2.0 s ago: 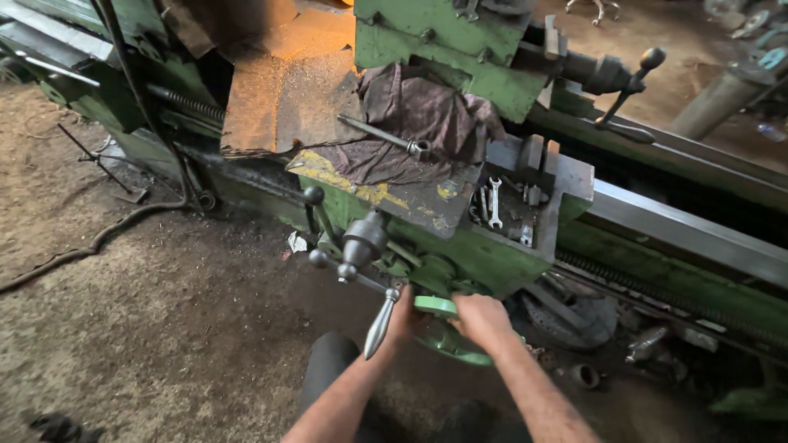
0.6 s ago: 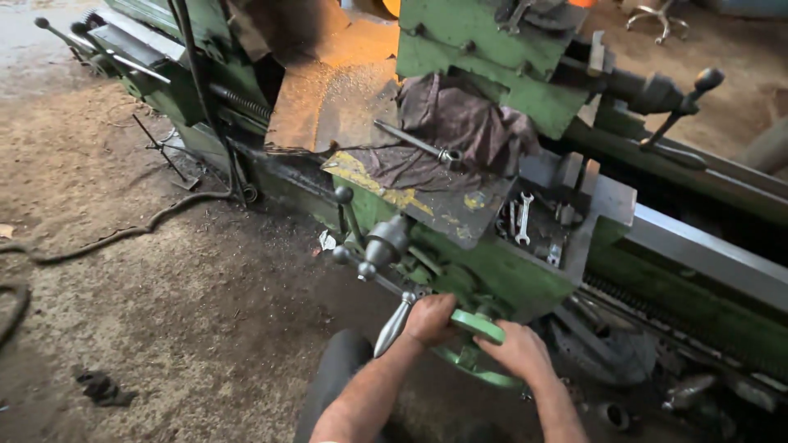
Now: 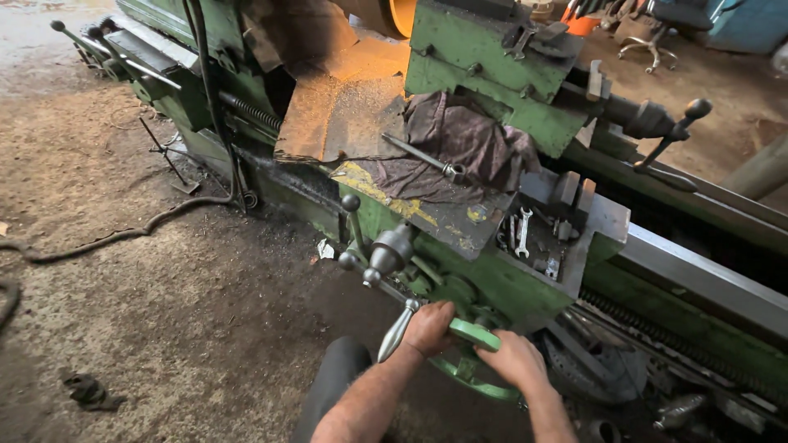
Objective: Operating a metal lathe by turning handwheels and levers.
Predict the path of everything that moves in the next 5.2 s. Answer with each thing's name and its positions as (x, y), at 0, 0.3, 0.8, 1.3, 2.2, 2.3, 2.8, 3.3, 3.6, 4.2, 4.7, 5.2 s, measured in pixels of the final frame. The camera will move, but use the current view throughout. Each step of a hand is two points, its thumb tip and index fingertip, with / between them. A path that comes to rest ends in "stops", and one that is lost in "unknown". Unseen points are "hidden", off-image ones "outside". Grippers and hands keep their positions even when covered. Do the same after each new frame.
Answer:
left hand: (460, 334)/(451, 317) (454, 329)/(448, 314) (445, 327)/(443, 313) (434, 322)/(433, 317) (436, 319)/(433, 317) (434, 318)/(431, 314) (441, 323)/(439, 315) (440, 326)/(436, 317) (437, 330)/(433, 320) (431, 317)/(434, 316) (431, 313)/(427, 309) (427, 321)/(424, 316)
right hand: (478, 350)/(488, 345) (481, 349)/(489, 340) (482, 348)/(491, 334) (480, 347)/(492, 335) (485, 337)/(496, 328) (484, 338)/(496, 329) (483, 342)/(495, 326) (481, 342)/(494, 327) (479, 342)/(492, 331) (475, 339)/(485, 328) (478, 342)/(490, 325) (479, 343)/(491, 323)

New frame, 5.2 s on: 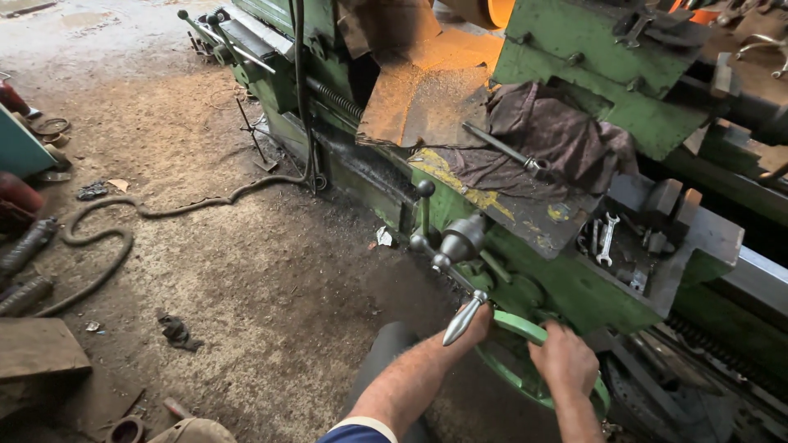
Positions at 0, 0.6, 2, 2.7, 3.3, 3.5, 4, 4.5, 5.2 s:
left hand: (475, 314)/(472, 309) (432, 355)/(431, 347) (472, 351)/(472, 339) (489, 337)/(489, 329) (490, 335)/(489, 329) (491, 334)/(489, 328) (489, 334)/(487, 327) (488, 337)/(485, 330) (488, 341)/(488, 331)
right hand: (530, 342)/(545, 326) (530, 347)/(546, 327) (529, 346)/(538, 330) (528, 345)/(535, 333) (527, 346)/(533, 332) (526, 347)/(533, 336) (523, 346)/(533, 338) (519, 342)/(529, 336) (519, 341)/(527, 336)

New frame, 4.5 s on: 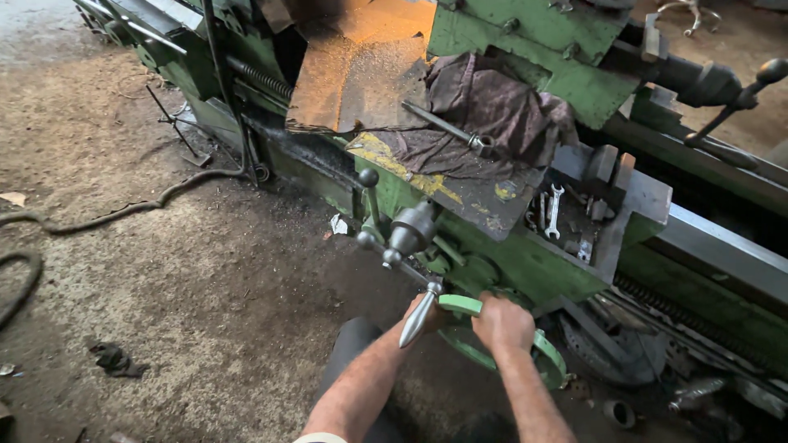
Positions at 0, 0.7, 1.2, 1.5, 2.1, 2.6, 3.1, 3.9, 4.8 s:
left hand: (450, 311)/(446, 305) (451, 315)/(450, 305) (454, 320)/(455, 286) (463, 320)/(469, 303) (464, 320)/(463, 301) (476, 327)/(480, 306) (482, 325)/(481, 310) (484, 327)/(476, 312) (477, 320)/(472, 307)
right hand: (477, 313)/(486, 306) (477, 312)/(484, 306) (476, 314)/(481, 300) (474, 327)/(485, 276) (501, 337)/(520, 327) (495, 333)/(518, 338) (493, 330)/(518, 338) (491, 331)/(516, 333) (487, 324)/(507, 325)

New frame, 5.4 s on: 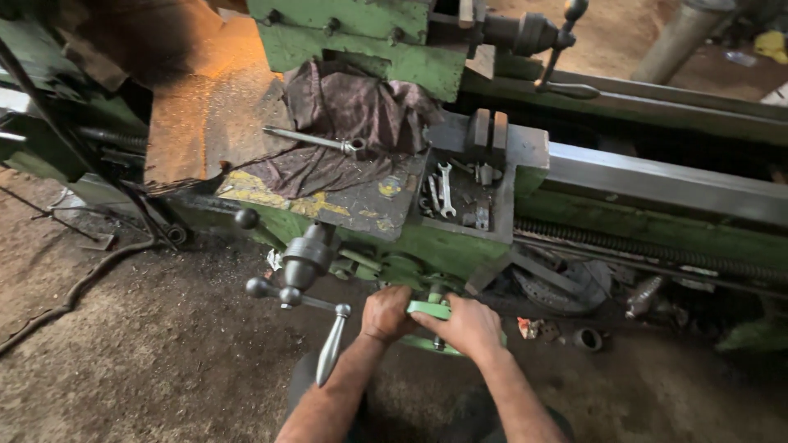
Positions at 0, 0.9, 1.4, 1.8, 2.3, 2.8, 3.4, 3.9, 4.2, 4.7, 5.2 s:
right hand: (414, 319)/(443, 309) (408, 327)/(439, 315) (405, 328)/(436, 314) (403, 327)/(436, 317) (402, 329)/(436, 320) (402, 328)/(438, 322) (401, 326)/(439, 320) stops

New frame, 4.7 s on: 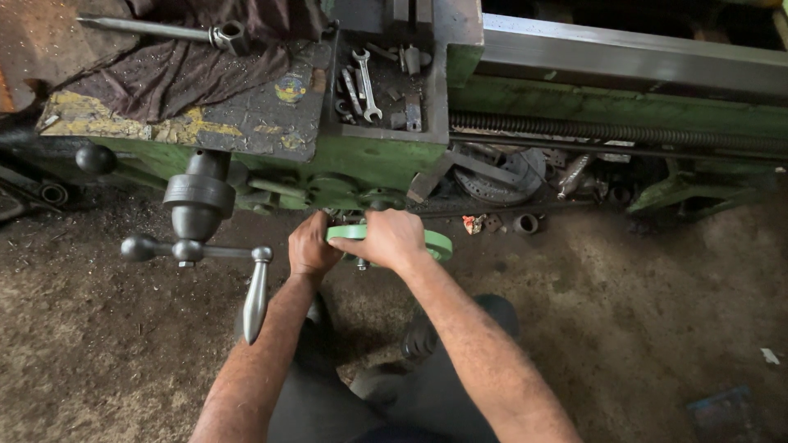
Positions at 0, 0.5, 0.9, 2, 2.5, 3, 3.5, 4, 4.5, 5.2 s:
left hand: (338, 233)/(328, 226) (339, 232)/(326, 227) (340, 234)/(327, 228) (342, 234)/(326, 228) (344, 234)/(325, 228) (343, 235)/(326, 228) (340, 234)/(328, 228) (338, 233)/(327, 229) (333, 237)/(321, 230) (370, 258)/(352, 216)
right hand: (333, 247)/(373, 233) (331, 246)/(368, 230) (331, 247)/(371, 233) (330, 247)/(368, 237) (328, 246)/(369, 236) (329, 245)/(367, 236) (329, 245)/(368, 236) (329, 244)/(369, 237) (358, 254)/(369, 220) (401, 239)/(393, 228)

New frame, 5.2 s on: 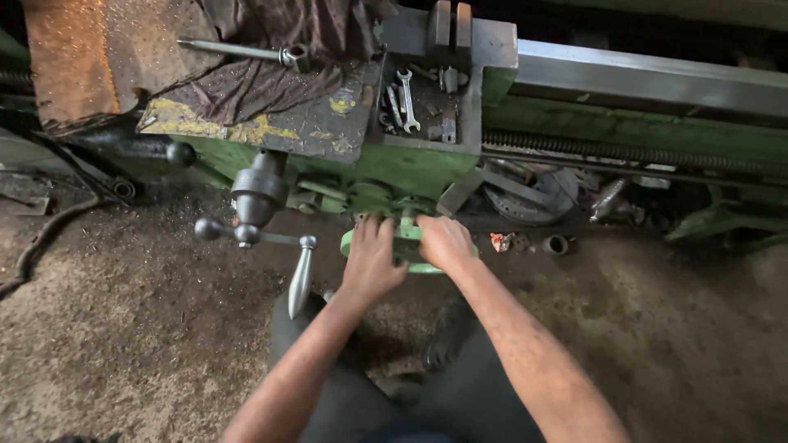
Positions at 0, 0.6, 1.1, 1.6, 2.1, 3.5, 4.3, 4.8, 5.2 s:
left hand: (399, 254)/(385, 214) (392, 236)/(381, 214) (388, 239)/(375, 220) (386, 238)/(375, 221) (384, 237)/(376, 220) (387, 235)/(371, 217) (379, 237)/(365, 217) stops

